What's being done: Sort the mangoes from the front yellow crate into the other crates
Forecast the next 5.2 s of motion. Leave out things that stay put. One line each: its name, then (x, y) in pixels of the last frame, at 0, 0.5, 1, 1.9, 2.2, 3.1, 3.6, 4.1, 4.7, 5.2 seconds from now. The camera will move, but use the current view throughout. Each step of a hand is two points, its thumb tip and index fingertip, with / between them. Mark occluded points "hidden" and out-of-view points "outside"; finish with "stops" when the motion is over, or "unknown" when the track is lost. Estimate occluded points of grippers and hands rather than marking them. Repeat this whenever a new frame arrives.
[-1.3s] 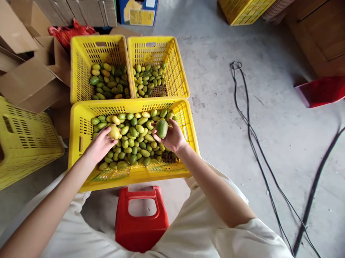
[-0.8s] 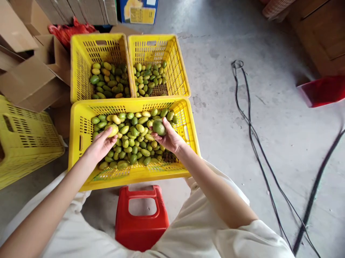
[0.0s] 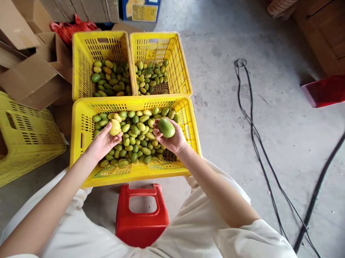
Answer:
yellow mango: (115, 127) (120, 132) (123, 135) (111, 160) (121, 158) (116, 155) (103, 146) (106, 144) (99, 144) (103, 143)
green mango: (166, 128) (160, 130) (159, 127) (171, 150) (166, 151) (165, 147) (167, 151) (166, 147) (169, 143) (177, 142)
left hand: (116, 119)/(116, 124) (122, 128)/(121, 125) (121, 135)/(122, 128) (115, 162)/(112, 149) (129, 165)/(123, 146) (114, 145)/(117, 148) (99, 126)/(102, 140) (105, 128)/(103, 137) (98, 128)/(99, 139) (105, 131)/(98, 140)
right hand: (161, 116)/(158, 119) (157, 119)/(155, 121) (158, 115)/(157, 120) (170, 142)/(169, 141) (161, 147)/(164, 145) (165, 148)/(167, 137) (156, 149)/(168, 139) (161, 139)/(164, 138) (166, 136)/(171, 132) (180, 131)/(179, 128)

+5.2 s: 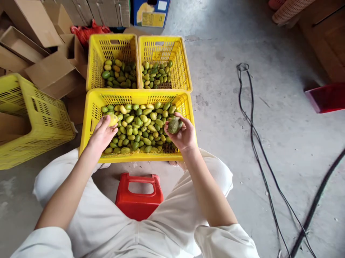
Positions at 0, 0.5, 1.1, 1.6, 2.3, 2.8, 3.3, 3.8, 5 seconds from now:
yellow mango: (112, 120) (104, 119) (114, 118) (118, 122) (119, 121) (113, 119) (114, 115) (112, 122) (112, 119)
green mango: (175, 125) (176, 122) (172, 121) (170, 121) (174, 127) (167, 123) (174, 125) (170, 123) (175, 119)
left hand: (115, 109)/(109, 118) (107, 115)/(103, 116) (113, 109)/(114, 115) (117, 120)/(117, 119) (118, 114)/(117, 115) (116, 112)/(110, 115) (116, 112)/(110, 115) (110, 106)/(114, 115) (108, 105)/(111, 114)
right hand: (177, 115)/(177, 115) (179, 112)/(170, 120) (176, 107)/(168, 119) (175, 110)/(171, 115) (174, 117)/(171, 116) (167, 115)/(169, 118) (172, 110)/(173, 118) (171, 112)/(168, 117) (180, 107)/(169, 118)

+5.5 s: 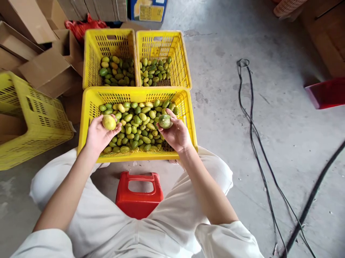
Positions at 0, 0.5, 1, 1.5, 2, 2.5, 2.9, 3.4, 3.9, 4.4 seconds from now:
yellow mango: (109, 123) (108, 119) (107, 114) (96, 116) (110, 118) (116, 119) (112, 120) (110, 122) (112, 117) (109, 122)
green mango: (165, 121) (173, 121) (173, 115) (170, 117) (167, 125) (165, 119) (165, 122) (172, 122) (173, 116) (187, 123)
left hand: (104, 107)/(107, 115) (106, 105)/(108, 115) (96, 110)/(104, 104) (89, 97)/(98, 109) (104, 110)/(111, 111) (116, 113)/(110, 115) (109, 107)/(114, 111) (113, 110)/(110, 116) (112, 109)/(111, 114) (109, 108)/(111, 118)
right hand: (167, 117)/(167, 112) (174, 108)/(170, 113) (176, 110)/(171, 111) (173, 109)/(170, 114) (167, 113)/(164, 114) (168, 110)/(161, 116) (165, 116)/(164, 117) (174, 112)/(169, 116) (179, 110)/(172, 106) (188, 109)/(179, 118)

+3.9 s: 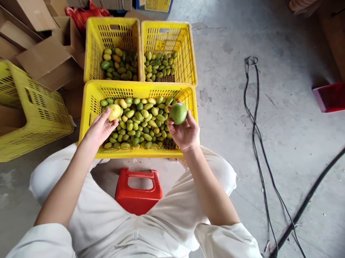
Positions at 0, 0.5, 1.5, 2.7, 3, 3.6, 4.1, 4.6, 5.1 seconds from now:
yellow mango: (114, 113) (110, 118) (116, 123) (122, 122) (114, 124) (112, 125) (118, 119) (124, 121) (115, 121)
green mango: (178, 113) (192, 122) (177, 122) (174, 127) (165, 124) (172, 126) (172, 117) (175, 120) (174, 126)
left hand: (115, 104)/(113, 109) (111, 102)/(113, 114) (121, 112)/(120, 118) (124, 115)/(127, 114) (127, 126)/(117, 121) (123, 109)/(113, 120) (119, 107)/(118, 114) (124, 116)/(119, 114) (114, 113)/(113, 112)
right hand: (185, 107)/(177, 102) (195, 107)/(184, 116) (172, 119)/(170, 109) (169, 120)/(167, 116) (168, 122)/(164, 114) (164, 122)/(165, 117) (177, 108)/(168, 111) (180, 110)/(171, 114) (178, 113)/(171, 114)

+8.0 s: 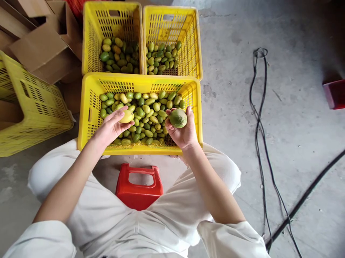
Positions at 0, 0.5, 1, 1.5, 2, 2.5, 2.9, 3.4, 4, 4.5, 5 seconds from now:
yellow mango: (127, 116) (118, 118) (121, 120) (122, 117) (121, 121) (124, 117) (120, 114) (116, 118) (117, 116) (112, 119) (115, 117)
green mango: (178, 118) (175, 123) (171, 118) (179, 117) (170, 118) (171, 114) (173, 117) (174, 125) (172, 118) (177, 114) (175, 116)
left hand: (127, 110)/(126, 109) (120, 102)/(121, 113) (129, 107)/(123, 114) (120, 101)/(123, 110) (124, 110)/(122, 112) (126, 108)/(124, 111) (119, 98)/(121, 109) (113, 98)/(115, 111) (121, 105)/(116, 109) (113, 107)/(111, 111) (115, 101)/(115, 110)
right hand: (185, 102)/(174, 111) (176, 103)/(171, 114) (175, 112)/(170, 109) (184, 100)/(176, 112) (172, 105)/(168, 110) (172, 104)/(170, 111) (172, 107)/(173, 112) (173, 110)/(169, 111) (172, 110)/(172, 108) (180, 101)/(174, 111) (176, 103)/(172, 111)

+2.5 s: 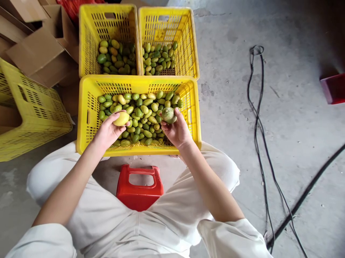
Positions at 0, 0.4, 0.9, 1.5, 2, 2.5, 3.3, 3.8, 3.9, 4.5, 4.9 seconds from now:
yellow mango: (121, 118) (117, 116) (113, 120) (115, 118) (110, 121) (112, 119) (117, 119) (116, 117) (116, 118) (122, 121) (119, 119)
green mango: (168, 115) (170, 118) (171, 125) (169, 118) (174, 114) (172, 116) (167, 118) (172, 117) (171, 117) (169, 115) (170, 121)
left hand: (123, 110)/(121, 113) (116, 100)/(118, 110) (111, 100)/(113, 113) (118, 107)/(114, 111) (111, 109)/(109, 113) (112, 103)/(113, 112) (121, 112)/(115, 110) (110, 105)/(117, 108) (113, 108)/(117, 108) (132, 122)/(123, 114) (125, 111)/(118, 112)
right hand: (169, 104)/(168, 111) (169, 107)/(170, 112) (170, 110)/(166, 111) (170, 110)/(170, 109) (177, 101)/(171, 111) (173, 103)/(169, 111) (169, 106)/(168, 111) (178, 101)/(167, 105) (177, 101)/(167, 105) (172, 107)/(171, 107) (170, 115)/(169, 108)

